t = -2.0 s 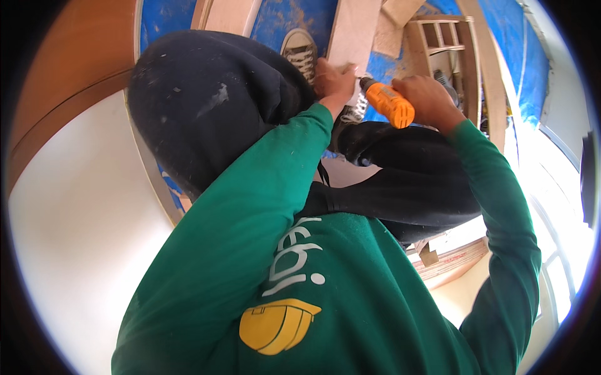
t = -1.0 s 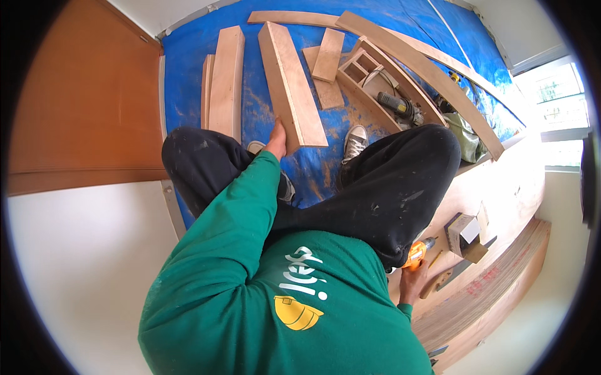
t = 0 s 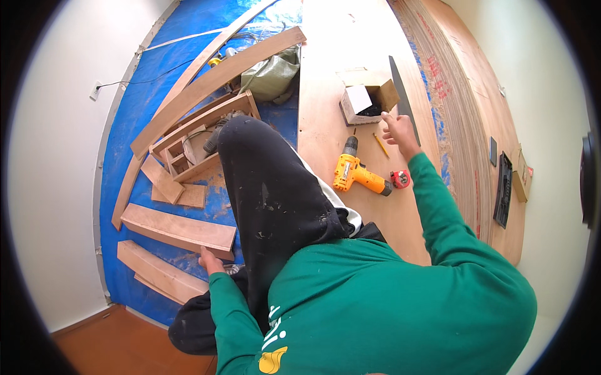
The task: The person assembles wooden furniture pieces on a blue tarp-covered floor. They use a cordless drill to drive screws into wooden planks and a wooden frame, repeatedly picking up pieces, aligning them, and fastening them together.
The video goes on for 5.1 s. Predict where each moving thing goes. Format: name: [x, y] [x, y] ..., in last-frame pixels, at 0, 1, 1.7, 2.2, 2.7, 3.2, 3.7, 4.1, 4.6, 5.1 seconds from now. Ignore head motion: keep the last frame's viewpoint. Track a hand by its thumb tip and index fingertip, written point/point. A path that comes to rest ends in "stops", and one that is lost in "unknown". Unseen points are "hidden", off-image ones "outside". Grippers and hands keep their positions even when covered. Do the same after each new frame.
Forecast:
cardboard box of screws: [364, 103] [336, 83] [198, 194] [180, 195] stops
long plywood strip: [214, 80] [214, 80] [214, 80] [214, 80] [211, 92] [168, 96] [192, 72] stops
left hand: [198, 243]/[202, 247] [140, 192]/[135, 191] [155, 245]/[152, 243] [162, 241]/[157, 236] [165, 244]/[156, 237] [170, 211]/[172, 213] [205, 247]/[207, 245] [137, 223]/[142, 228] [229, 78]/[230, 86] [173, 158]/[175, 161]
right hand: [381, 116]/[387, 120] [355, 96]/[350, 101] [214, 192]/[219, 196] [197, 154]/[202, 151] [216, 94]/[193, 82] [177, 106]/[160, 95] [394, 224]/[410, 217] [341, 329]/[348, 327] [330, 313]/[322, 314] [395, 330]/[397, 332]

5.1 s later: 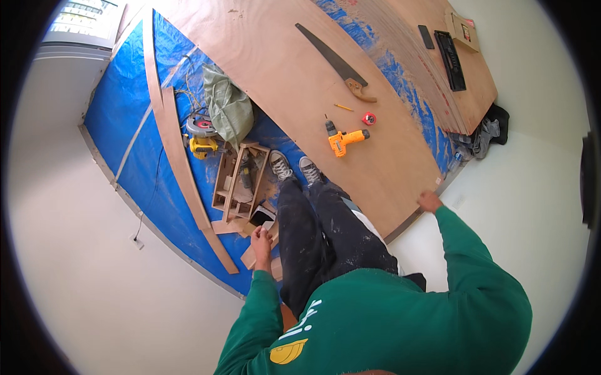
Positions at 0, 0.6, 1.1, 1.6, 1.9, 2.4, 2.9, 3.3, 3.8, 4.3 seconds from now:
orange cordless drill: [340, 141] [346, 136] [317, 150] [256, 190] [251, 195] [251, 178] [251, 178] [251, 178] [251, 178] hidden
hand saw with wooden handle: [338, 65] [358, 73] [326, 65] [218, 192] [223, 180] [223, 180] [223, 180] [223, 180] [223, 180] hidden
red tape measure: [369, 119] [369, 119] [369, 119] [369, 119] [369, 119] [373, 122] [298, 178] [255, 172] stops
yellow pencil: [344, 107] [344, 107] [344, 107] [344, 107] [344, 107] [344, 107] [344, 107] [244, 187] hidden hidden
left hand: [262, 223]/[261, 221] [351, 134]/[332, 132] [325, 145]/[320, 146] [250, 194]/[253, 192] [244, 200]/[247, 198] [300, 154]/[295, 146] [300, 131]/[300, 126] [243, 197]/[241, 192] [262, 185]/[261, 186] [291, 157]/[290, 166]
right hand: [417, 201]/[420, 199] [374, 100]/[381, 90] [347, 101]/[347, 91] [225, 160]/[224, 157] [256, 168]/[251, 161] [364, 128]/[379, 117] [292, 185]/[293, 174] [260, 198]/[262, 189] [333, 193]/[332, 196] [346, 233]/[339, 235]

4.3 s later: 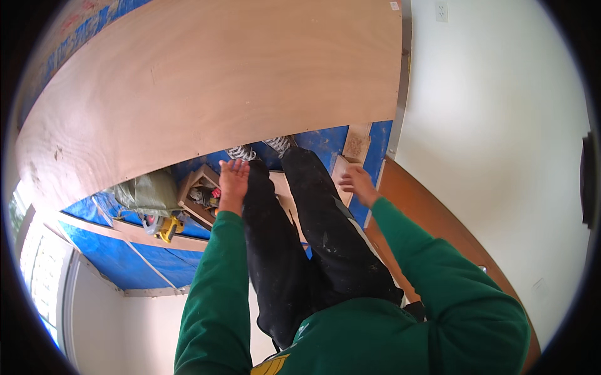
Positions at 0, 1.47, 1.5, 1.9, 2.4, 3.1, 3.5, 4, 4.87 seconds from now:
large plywood furniture frame: [216, 84] [233, 112] [232, 113] [246, 115] [244, 115] [245, 101] [242, 60] outside outside
left hand: [219, 160]/[232, 160] [224, 129]/[236, 120] [223, 131]/[235, 121] [215, 134]/[226, 126] [208, 135]/[219, 127] [211, 142]/[211, 136] [173, 153]/[195, 136] [126, 29]/[142, 21] unknown
right hand: [347, 166]/[344, 169] [405, 115]/[396, 117] [404, 112]/[394, 111] [406, 114]/[397, 109] [411, 108]/[398, 104] [422, 122]/[414, 125] [452, 92]/[446, 97] [466, 9]/[467, 5] outside

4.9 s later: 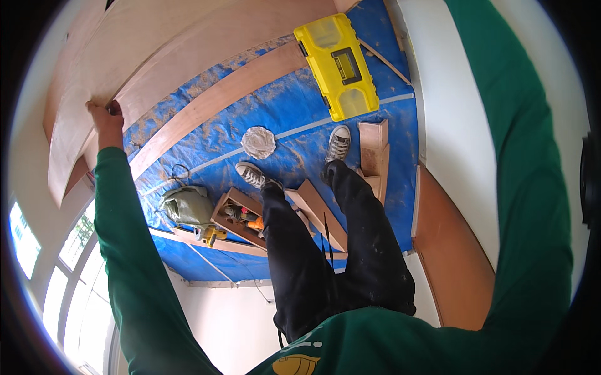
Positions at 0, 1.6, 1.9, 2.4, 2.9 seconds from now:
large plywood furniture frame: [146, 42] hidden [142, 57] [156, 48] outside

